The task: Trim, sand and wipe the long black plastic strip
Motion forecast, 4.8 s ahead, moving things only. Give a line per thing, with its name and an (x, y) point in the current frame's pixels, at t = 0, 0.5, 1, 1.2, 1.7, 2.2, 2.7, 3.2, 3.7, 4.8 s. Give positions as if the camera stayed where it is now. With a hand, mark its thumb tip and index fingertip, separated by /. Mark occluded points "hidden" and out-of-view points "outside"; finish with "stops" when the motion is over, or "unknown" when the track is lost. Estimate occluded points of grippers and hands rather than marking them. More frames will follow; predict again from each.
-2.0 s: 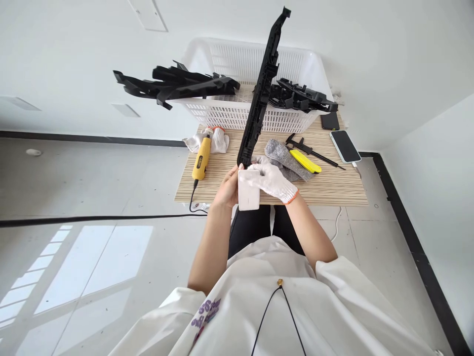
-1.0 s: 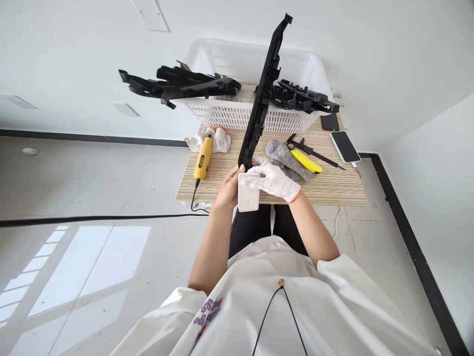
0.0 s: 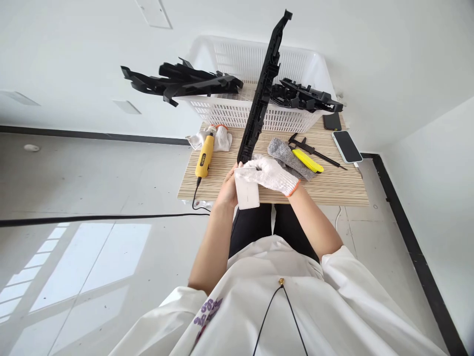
long black plastic strip: (260, 102) (256, 100) (245, 101) (242, 99) (247, 110) (249, 113) (255, 117) (260, 117) stops
white and grey-green sanding block: (247, 189) (248, 189) (251, 192) (253, 190) (252, 190) (258, 201) (247, 160) (248, 158) (241, 160) (244, 145)
left hand: (244, 163)/(246, 164) (248, 168)/(246, 154) (247, 163)/(249, 157) (247, 164)/(249, 157) (248, 163)/(251, 162) (249, 164)/(251, 161) (255, 170)/(257, 164) (264, 179)/(262, 166) (265, 181)/(262, 168) (261, 173)/(260, 166)
right hand: (239, 167)/(243, 172) (238, 168)/(242, 172) (241, 172)/(248, 177) (242, 173)/(249, 178) (244, 177)/(251, 180) (247, 189)/(254, 187) (242, 144)/(248, 153) (247, 144)/(247, 149) (240, 141)/(244, 148) (239, 149)/(250, 155)

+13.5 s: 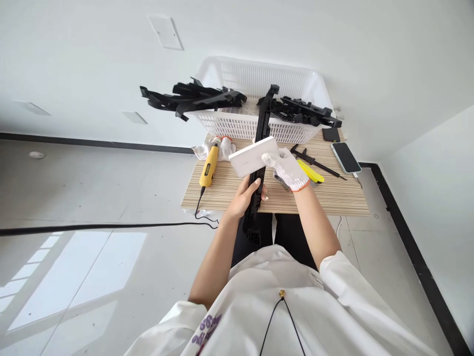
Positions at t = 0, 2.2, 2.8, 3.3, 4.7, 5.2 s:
long black plastic strip: (258, 172) (249, 202) (250, 201) (252, 198) (252, 196) (253, 190)
white and grey-green sanding block: (253, 156) (236, 169) (241, 153) (247, 158) (237, 163) (247, 156)
right hand: (257, 156)/(270, 165) (243, 158)/(245, 161) (244, 157)/(244, 158) (249, 158)/(249, 162) (245, 154)/(245, 163) (252, 151)/(255, 164)

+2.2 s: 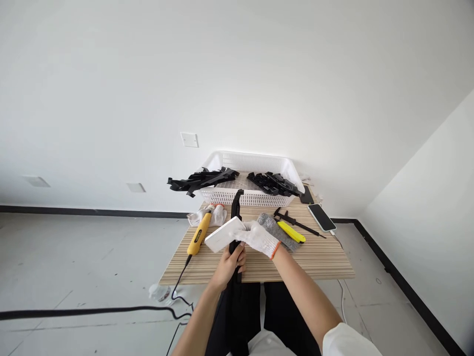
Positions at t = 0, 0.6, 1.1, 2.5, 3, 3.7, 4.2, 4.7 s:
long black plastic strip: (235, 269) (236, 268) (238, 265) (238, 262) (240, 255) stops
white and grey-green sanding block: (226, 234) (231, 220) (236, 223) (228, 229) (237, 222) (235, 223) (228, 230) (230, 228)
right hand: (234, 224)/(235, 226) (234, 223)/(234, 224) (238, 224)/(238, 227) (235, 221)/(234, 228) (241, 218)/(243, 228) (240, 220)/(238, 227) (237, 222)/(237, 229) (235, 223)/(237, 230)

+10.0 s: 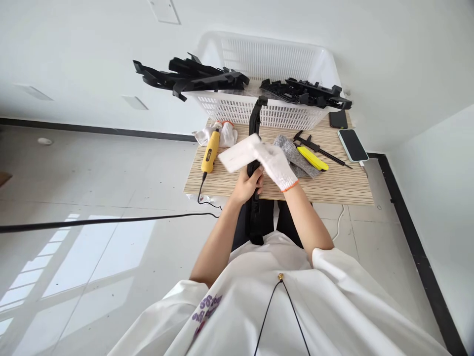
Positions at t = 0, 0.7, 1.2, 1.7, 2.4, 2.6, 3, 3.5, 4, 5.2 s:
white and grey-green sanding block: (241, 153) (239, 152) (242, 139) (262, 137) (291, 135) (270, 136) (254, 127) (241, 142) (244, 146) (253, 131)
right hand: (250, 145)/(256, 154) (251, 136)/(255, 149) (251, 127)/(256, 142) unknown

